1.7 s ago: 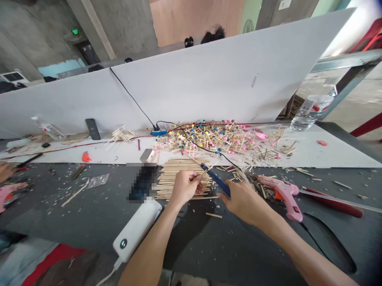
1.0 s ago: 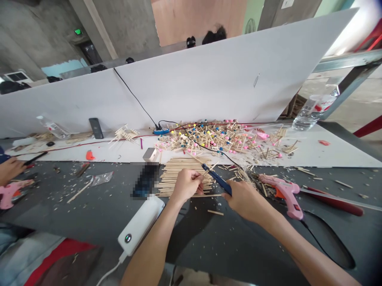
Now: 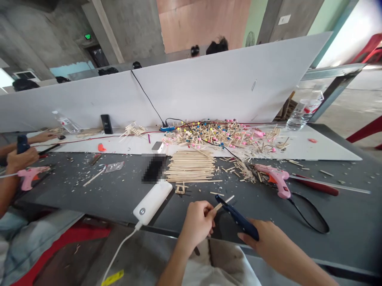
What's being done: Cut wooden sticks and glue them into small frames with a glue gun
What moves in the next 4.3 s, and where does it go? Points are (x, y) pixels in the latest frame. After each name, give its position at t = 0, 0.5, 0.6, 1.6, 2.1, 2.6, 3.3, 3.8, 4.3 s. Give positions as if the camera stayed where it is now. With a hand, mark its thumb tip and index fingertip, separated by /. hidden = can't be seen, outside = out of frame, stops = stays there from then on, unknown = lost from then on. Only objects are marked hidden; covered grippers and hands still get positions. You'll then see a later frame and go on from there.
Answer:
dark blue stick cutter: (238, 218) (243, 205) (244, 204) (224, 167) (229, 150) (211, 170) (227, 158) stops
long wooden stick: (202, 146) (202, 146) (202, 146) (202, 146) (202, 146) (202, 146) (203, 157) (205, 157) (206, 157)
short wooden stick: (220, 206) (221, 196) (222, 196) (220, 200) stops
short wooden stick: (214, 211) (218, 198) (221, 199) (218, 198) stops
left hand: (218, 208)/(217, 217) (214, 199)/(217, 202) (215, 199)/(218, 200) (201, 151)/(203, 153) (179, 143)/(180, 146) (178, 143)/(178, 144) (163, 157)/(156, 152) (164, 166)/(156, 158) (153, 174)/(152, 163)
right hand: (244, 231)/(246, 236) (244, 218)/(250, 226) (245, 215)/(250, 223) (237, 180)/(236, 178) (237, 162)/(237, 161) (222, 181)/(219, 180) (228, 171)/(229, 172) stops

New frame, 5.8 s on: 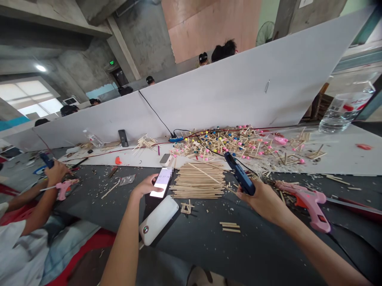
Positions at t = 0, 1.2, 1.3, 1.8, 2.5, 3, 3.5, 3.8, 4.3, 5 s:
dark blue stick cutter: (240, 174) (238, 178) (237, 179) (237, 179) (236, 178) (236, 178) (244, 176) (250, 172) (263, 166) (256, 169)
long wooden stick: (210, 177) (211, 182) (211, 183) (211, 184) (210, 184) (210, 183) (219, 164) (217, 162) (245, 165) (236, 177)
left hand: (163, 190)/(161, 175) (159, 176)/(159, 172) (161, 175)/(160, 173) (166, 174)/(163, 173) (167, 179)/(164, 174) (165, 170)/(161, 168) (236, 176)/(234, 183) (230, 171)/(230, 178) (244, 192)/(246, 200) (247, 189)/(241, 194)
right hand: (240, 192)/(241, 192) (236, 194)/(240, 195) (236, 195)/(239, 196) (236, 194)/(239, 195) (235, 195)/(238, 196) (236, 195)/(238, 195) (233, 187)/(237, 189) (236, 182)/(241, 184) (241, 178)/(246, 177) (236, 180)/(241, 180)

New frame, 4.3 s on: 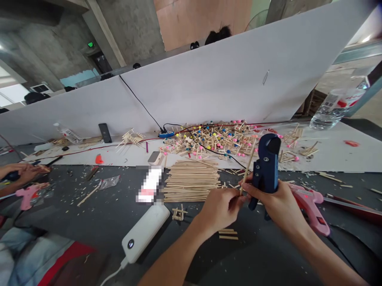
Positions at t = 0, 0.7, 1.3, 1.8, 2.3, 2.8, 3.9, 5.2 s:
dark blue stick cutter: (266, 168) (258, 172) (265, 169) (265, 169) (257, 175) (257, 176) (308, 153) (303, 164)
long wooden stick: (248, 168) (237, 183) (218, 176) (217, 172) (211, 171) (211, 173) (249, 186) (261, 176)
left hand: (244, 198)/(246, 206) (249, 196)/(241, 201) (213, 169)/(217, 175) (204, 166)/(207, 172) (203, 166)/(205, 169) (196, 165)/(198, 166) (225, 186)/(228, 188) (226, 220)/(218, 211)
right hand: (241, 183)/(245, 180) (236, 185)/(240, 184) (241, 182)/(247, 182) (242, 181)/(248, 179) (241, 184)/(243, 183) (240, 184)/(241, 183) (274, 168)/(281, 168) (257, 175)/(268, 176)

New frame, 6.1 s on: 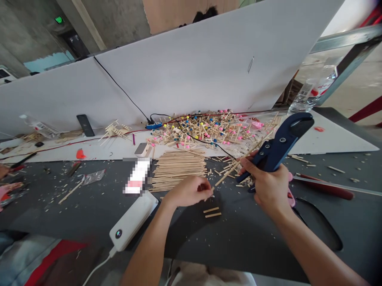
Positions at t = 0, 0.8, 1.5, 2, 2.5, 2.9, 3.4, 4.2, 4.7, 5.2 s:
dark blue stick cutter: (278, 145) (272, 146) (270, 146) (269, 145) (236, 154) (230, 159) (223, 168) (219, 176) (217, 176) (223, 166)
long wooden stick: (244, 157) (241, 160) (242, 159) (241, 159) (214, 135) (217, 139) (221, 145) (222, 152) (220, 154) hidden
short wooden stick: (209, 193) (218, 186) (221, 183) (220, 181) (202, 162) (202, 162) (205, 166) (202, 169) (201, 169) (203, 174)
left hand: (215, 194)/(212, 197) (224, 179)/(217, 188) (226, 182)/(221, 189) (228, 182)/(222, 187) (206, 164)/(206, 169) (203, 166)/(206, 168) (205, 169)/(206, 179) (203, 172)/(198, 185) (201, 172)/(197, 185) (205, 176)/(202, 187)
right hand: (241, 157)/(251, 157) (238, 158)/(248, 158) (237, 159)/(247, 159) (236, 158)/(245, 158) (230, 167)/(238, 172) (226, 172)/(232, 176) (224, 181)/(227, 179) (221, 187)/(225, 187) (223, 188)/(225, 188) (223, 180)/(228, 182)

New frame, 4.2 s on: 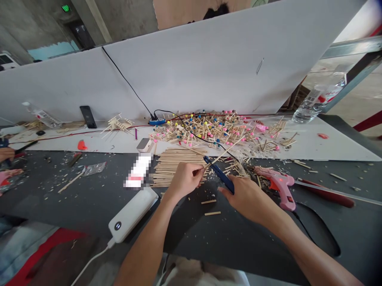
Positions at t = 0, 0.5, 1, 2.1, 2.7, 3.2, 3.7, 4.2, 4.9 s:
dark blue stick cutter: (220, 176) (219, 175) (225, 166) (282, 143) (322, 141) (268, 146) (257, 152) (275, 148) (283, 145)
long wooden stick: (226, 152) (224, 153) hidden (231, 159) (235, 158) (247, 160) (235, 164) (238, 163) (238, 167)
short wooden stick: (205, 168) (204, 168) (205, 172) (212, 197) stops
left hand: (205, 170)/(200, 183) (204, 170)/(199, 183) (208, 174)/(204, 185) (216, 159)/(216, 160) (226, 153)/(226, 155) (230, 171)/(231, 172) (221, 177)/(221, 180) (223, 178)/(224, 183) (215, 170)/(215, 177)
right hand: (222, 186)/(226, 187) (224, 188)/(226, 188) (224, 179)/(229, 182) (258, 154)/(262, 163) (285, 147)/(286, 158) (242, 161)/(246, 162) (233, 163)/(238, 165) (244, 157)/(251, 158) (249, 156)/(256, 156)

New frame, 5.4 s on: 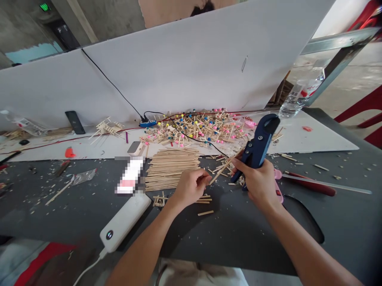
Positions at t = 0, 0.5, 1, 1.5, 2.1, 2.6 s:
dark blue stick cutter: (259, 145) (291, 137) (278, 141) (267, 143) (267, 144) (224, 157)
long wooden stick: (226, 167) (243, 156) (241, 161) (233, 166) (228, 171) (219, 188)
short wooden stick: (204, 196) (204, 196) (205, 196) (204, 179) (211, 187) (212, 178)
left hand: (211, 177)/(209, 184) (204, 173)/(205, 177) (208, 204)/(204, 198) (208, 181)/(206, 185) (218, 189)/(215, 193) (216, 177)/(214, 184)
right hand: (232, 157)/(239, 157) (248, 151)/(255, 153) (240, 154)/(248, 155) (237, 157)/(242, 158) (238, 156)/(243, 160) (216, 171)/(220, 174)

